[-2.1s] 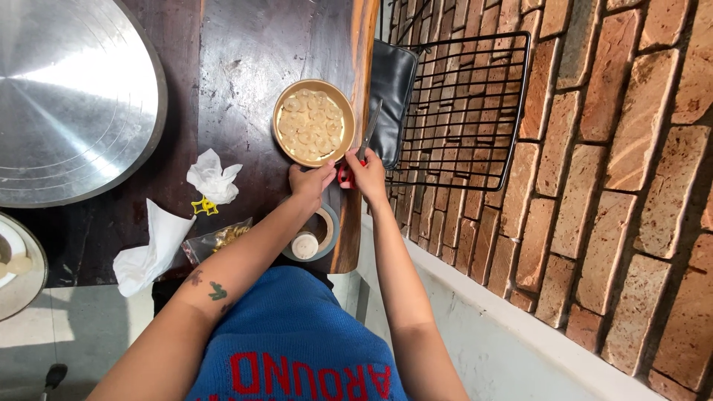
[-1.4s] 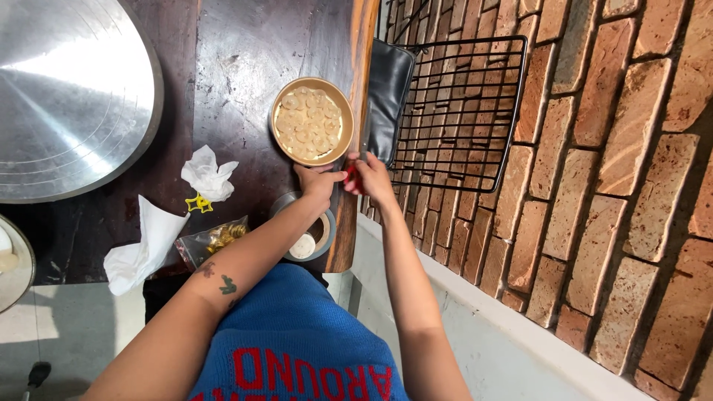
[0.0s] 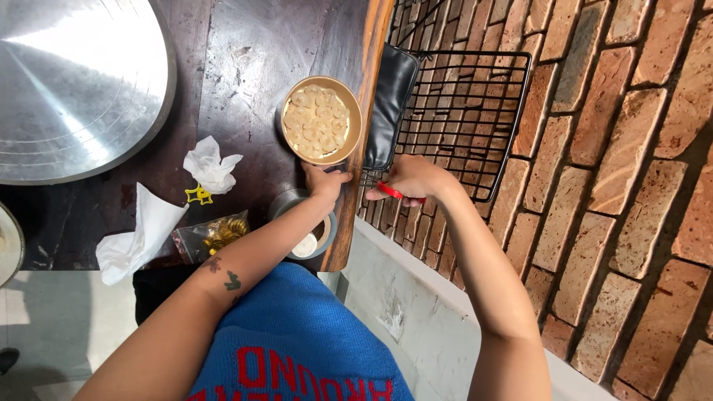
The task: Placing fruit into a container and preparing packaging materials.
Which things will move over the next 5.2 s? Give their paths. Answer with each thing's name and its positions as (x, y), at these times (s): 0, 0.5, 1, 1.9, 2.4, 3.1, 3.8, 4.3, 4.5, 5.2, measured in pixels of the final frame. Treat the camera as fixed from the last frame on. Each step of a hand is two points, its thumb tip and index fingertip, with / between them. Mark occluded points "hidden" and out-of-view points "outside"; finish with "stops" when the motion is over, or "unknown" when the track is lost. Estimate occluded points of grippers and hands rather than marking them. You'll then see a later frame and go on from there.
brown paper bowl of peeled fruit: (321, 120) (321, 120) (321, 120) (321, 120) (322, 119) (305, 121) (239, 136) (72, 114) (56, 88) (5, 66)
red-handled scissors: (381, 186) (362, 174) (361, 172) (358, 173) (400, 194) (353, 180) (328, 150) stops
clear plastic strip: (336, 168) (335, 169) (338, 169) (346, 171) (322, 117) (322, 117) (196, 106) (95, 97) (46, 118) (76, 17)
left hand: (350, 175)/(316, 159) (349, 174)/(317, 159) (348, 175)/(315, 155) (347, 173)/(316, 157) (306, 151)/(291, 146) (271, 132)/(264, 118) (161, 152)/(156, 111) outside outside outside
right hand: (366, 198)/(403, 198) (348, 187)/(383, 186) (348, 186)/(376, 181) (347, 192)/(369, 175) (389, 204)/(396, 188) (359, 186)/(357, 178) (326, 142)/(349, 107) (233, 79)/(242, 70) (216, 90)/(224, 68) (330, 98)/(321, 86)

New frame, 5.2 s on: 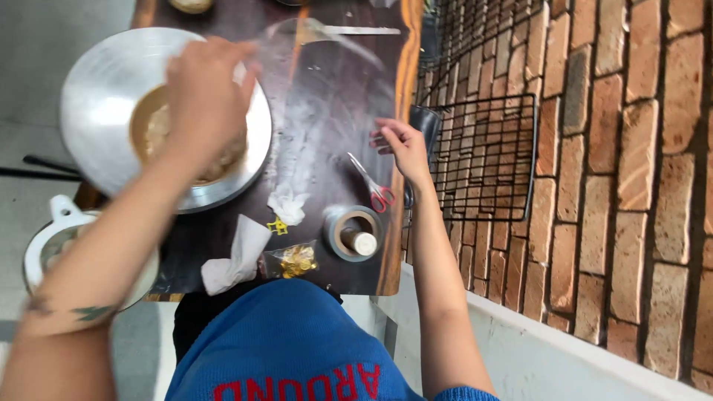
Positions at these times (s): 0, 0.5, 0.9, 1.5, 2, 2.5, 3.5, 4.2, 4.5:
red-handled scissors: (372, 185) (372, 185) (369, 186) (416, 220) (357, 216) (360, 201) (369, 197) (367, 167) (367, 167)
clear plastic strip: (329, 61) (425, 143) (392, 154) (389, 152) (386, 160) (380, 161) (374, 163) (308, 243) (134, 251)
left hand: (253, 75)/(245, 51) (385, 148)/(384, 145) (333, 148)/(328, 129) (326, 144)/(325, 132) (322, 148)/(322, 138) (317, 154)/(314, 145) (324, 160)/(318, 146) (322, 250)/(332, 227) (179, 177)/(199, 158)
right hand: (383, 130)/(375, 123) (401, 168)/(410, 144) (380, 201)/(386, 184) (434, 219)/(422, 208) (370, 213)/(356, 222) (367, 200)/(354, 204) (367, 193)/(365, 193) (337, 219)/(349, 148) (305, 193)/(301, 161)

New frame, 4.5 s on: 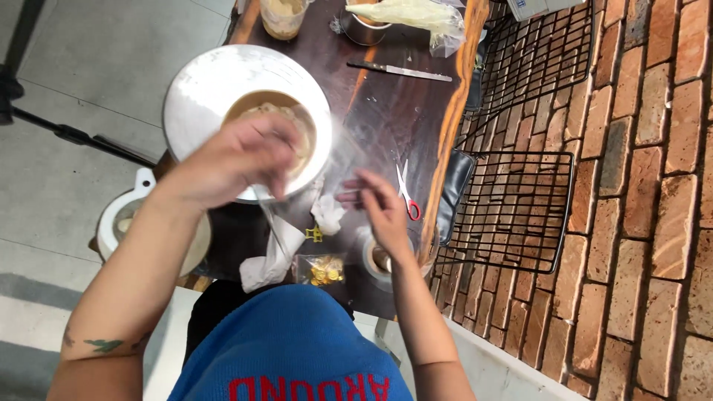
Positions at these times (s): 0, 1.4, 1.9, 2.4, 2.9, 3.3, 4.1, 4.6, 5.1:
clear plastic strip: (317, 173) (541, 276) (453, 277) (430, 223) (383, 196) (388, 195) (410, 226) (415, 258) (445, 250)
large folded white tissue: (273, 255) (273, 255) (303, 225) (388, 273) (393, 256) (402, 253) (404, 243) (428, 211) (431, 200)
left hand: (282, 155)/(295, 145) (333, 229)/(338, 219) (296, 250)/(290, 245) (369, 260)/(377, 259) (376, 256)/(369, 243) (372, 252)/(358, 239) (379, 238)/(372, 226) (400, 203)/(391, 196) (403, 196)/(407, 191)
right hand: (358, 199)/(360, 170) (523, 219)/(548, 190) (453, 272)/(469, 260) (406, 244)/(441, 217) (394, 259)/(413, 237) (391, 259)/(410, 235) (401, 299)/(428, 241) (408, 331)/(438, 274) (473, 325)/(465, 292)

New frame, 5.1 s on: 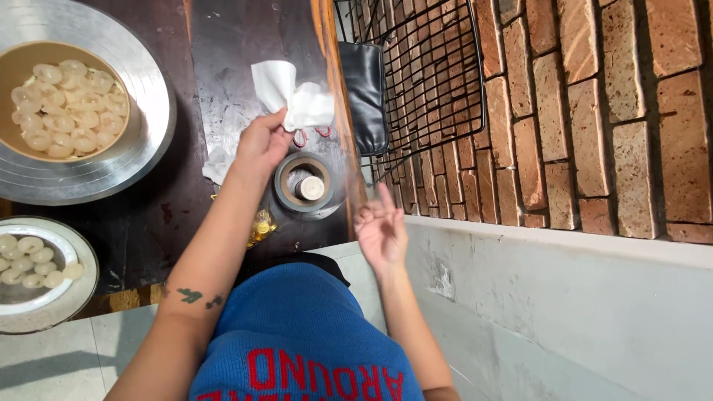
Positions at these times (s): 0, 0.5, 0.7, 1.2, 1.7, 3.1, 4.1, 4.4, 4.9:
clear plastic strip: (348, 150) (353, 154) (335, 137) (335, 155) (330, 172) (424, 242) (368, 186) (338, 202) (272, 203)
large folded white tissue: (292, 98) (300, 121) (294, 122) (306, 138) (285, 113) (431, 194) (344, 125) (354, 143) (272, 176)
left hand: (282, 112)/(287, 105) (293, 130)/(300, 122) (295, 132)/(303, 126) (299, 140)/(307, 134) (280, 115)/(285, 112) (419, 209)/(438, 187) (360, 158)/(362, 136) (344, 169)/(344, 148) (238, 232)/(207, 130)
right hand: (396, 213)/(384, 184) (380, 187)/(357, 194) (361, 183)/(324, 189) (340, 184)/(335, 176) (348, 216)/(340, 209) (427, 245)/(428, 245) (380, 212)/(395, 235) (354, 207)/(371, 227) (281, 212)/(297, 210)

